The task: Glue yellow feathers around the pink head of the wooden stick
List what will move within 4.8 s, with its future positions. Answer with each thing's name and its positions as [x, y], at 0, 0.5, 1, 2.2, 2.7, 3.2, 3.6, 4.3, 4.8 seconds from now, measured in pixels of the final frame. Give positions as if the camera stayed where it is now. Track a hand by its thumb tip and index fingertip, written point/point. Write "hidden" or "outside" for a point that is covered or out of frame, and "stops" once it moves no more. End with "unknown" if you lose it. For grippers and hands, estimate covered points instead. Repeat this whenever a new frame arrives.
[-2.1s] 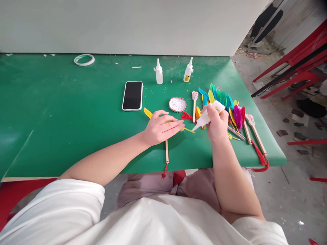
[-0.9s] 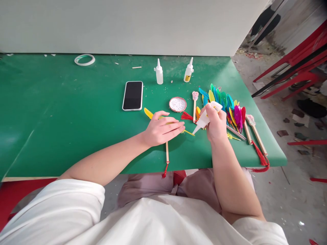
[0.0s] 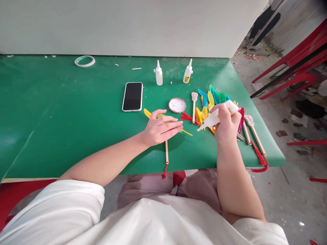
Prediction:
white glue bottle with yellow label: [218, 114] [208, 117] [208, 118] [212, 116] [206, 118] [217, 106] [205, 106] [193, 102] [191, 102]
pale yellow feather: [174, 124] [174, 124] [174, 124] [173, 122] [173, 122] [164, 108] [158, 107] [164, 113] [167, 121]
left hand: [178, 129]/[182, 129] [178, 129]/[184, 129] [178, 129]/[183, 129] [177, 128]/[183, 129] [176, 128]/[182, 128] [165, 109]/[170, 107] [159, 108]/[161, 97] [164, 111]/[169, 103] [166, 116]/[172, 111]
right hand: [222, 104]/[212, 113] [203, 112]/[200, 118] [203, 114]/[200, 119] [207, 109]/[206, 115] [200, 111]/[203, 120] [215, 103]/[221, 104] [208, 104]/[206, 101] [187, 106]/[196, 89] [179, 119]/[181, 115]

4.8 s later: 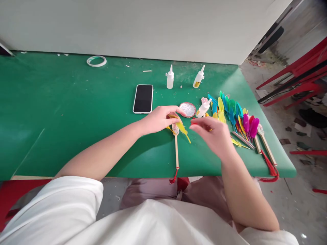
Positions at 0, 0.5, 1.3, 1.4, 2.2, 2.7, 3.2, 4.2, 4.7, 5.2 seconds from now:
pale yellow feather: [181, 127] [196, 118] [192, 119] [192, 119] [190, 120] stops
left hand: [180, 121]/[185, 116] [172, 131]/[178, 126] [169, 148]/[178, 146] stops
right hand: [193, 126]/[194, 122] [190, 124]/[191, 126] [187, 122]/[188, 124] [188, 121]/[188, 124] [186, 122]/[188, 127] [185, 122]/[188, 128] [185, 122]/[188, 127] [185, 122]/[188, 127] [184, 122]/[188, 127] [192, 125]/[191, 123]

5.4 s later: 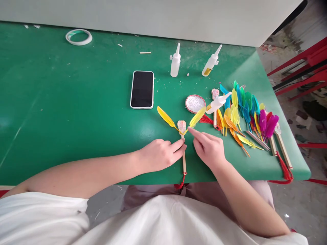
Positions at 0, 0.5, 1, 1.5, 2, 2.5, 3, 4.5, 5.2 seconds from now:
left hand: [174, 151]/[184, 147] [175, 151]/[184, 147] [175, 151]/[183, 146] [174, 150]/[184, 147] [177, 146]/[184, 143] [171, 137]/[183, 130] [172, 140]/[185, 133] [172, 138]/[183, 132] [170, 137]/[184, 132]
right hand: [198, 136]/[189, 127] [192, 140]/[183, 132] [193, 141]/[184, 132] [192, 141]/[182, 133] [193, 140]/[182, 133] [195, 138]/[186, 129] [194, 138]/[184, 130] [194, 140]/[183, 133] [194, 139]/[186, 134]

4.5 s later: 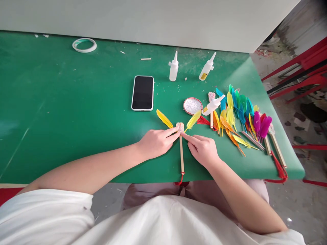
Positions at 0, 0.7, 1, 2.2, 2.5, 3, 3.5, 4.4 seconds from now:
pale yellow feather: [193, 120] [194, 121] [195, 121] [209, 119] [208, 120] [206, 122] [209, 118] [167, 108]
pink-headed wooden stick with red tassel and golden feather: [181, 148] [181, 148] [183, 151] [186, 152] [185, 153] [183, 154] [188, 153] [186, 147]
left hand: [170, 138]/[181, 133] [169, 137]/[182, 132] [162, 133]/[165, 139] [196, 142]/[195, 136] [196, 143]/[194, 139] [195, 145]/[193, 141] [196, 147]/[196, 140] [194, 147]/[188, 140]
right hand: [191, 140]/[181, 133] [192, 139]/[184, 134] [181, 143]/[189, 148] [197, 137]/[194, 133] [196, 136]/[195, 136] [194, 139]/[192, 137] [199, 136]/[198, 136] [199, 136]/[191, 138]

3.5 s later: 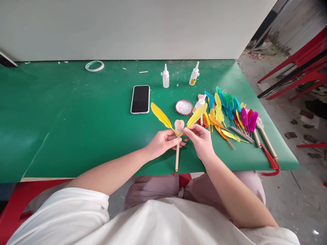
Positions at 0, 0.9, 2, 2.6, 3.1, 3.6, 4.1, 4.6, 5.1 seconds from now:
pale yellow feather: [197, 116] [159, 110] [159, 109] [159, 109] [182, 113] [198, 117] [197, 119] [198, 120] [200, 121]
left hand: [183, 140]/[185, 135] [180, 139]/[177, 135] [181, 138]/[177, 134] [180, 137]/[176, 134] [178, 133]/[181, 135] [182, 138]/[187, 136] [183, 139]/[185, 137] [182, 137]/[184, 137] [181, 136]/[185, 135]
right hand: [185, 130]/[186, 131] [185, 129]/[180, 133] [180, 133]/[178, 135] [180, 133]/[178, 135] [185, 129]/[181, 132] [186, 129]/[186, 131] stops

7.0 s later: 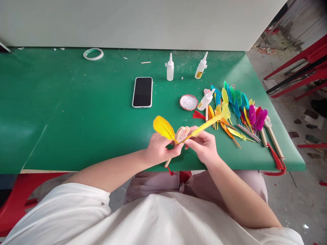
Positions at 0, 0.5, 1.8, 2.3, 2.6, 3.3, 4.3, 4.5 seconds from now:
pale yellow feather: [205, 125] [205, 123] [207, 118] [207, 116] [201, 111] [190, 101] [161, 101] [162, 102]
pink-headed wooden stick with red tassel and golden feather: [177, 146] [176, 145] [175, 146] [177, 145] [177, 142] [177, 136] stops
left hand: [179, 142]/[177, 146] [181, 142]/[177, 149] [185, 136]/[186, 136] [187, 136]/[188, 135] [183, 132]/[185, 130] [181, 129]/[179, 125] [181, 127]/[183, 131] [181, 128]/[185, 128]
right hand: [185, 143]/[185, 137] [184, 142]/[184, 136] [189, 130]/[188, 130] [189, 130]/[188, 129] [189, 129]/[187, 129] [179, 137]/[181, 138] [174, 141]/[172, 142] [185, 131]/[182, 138]

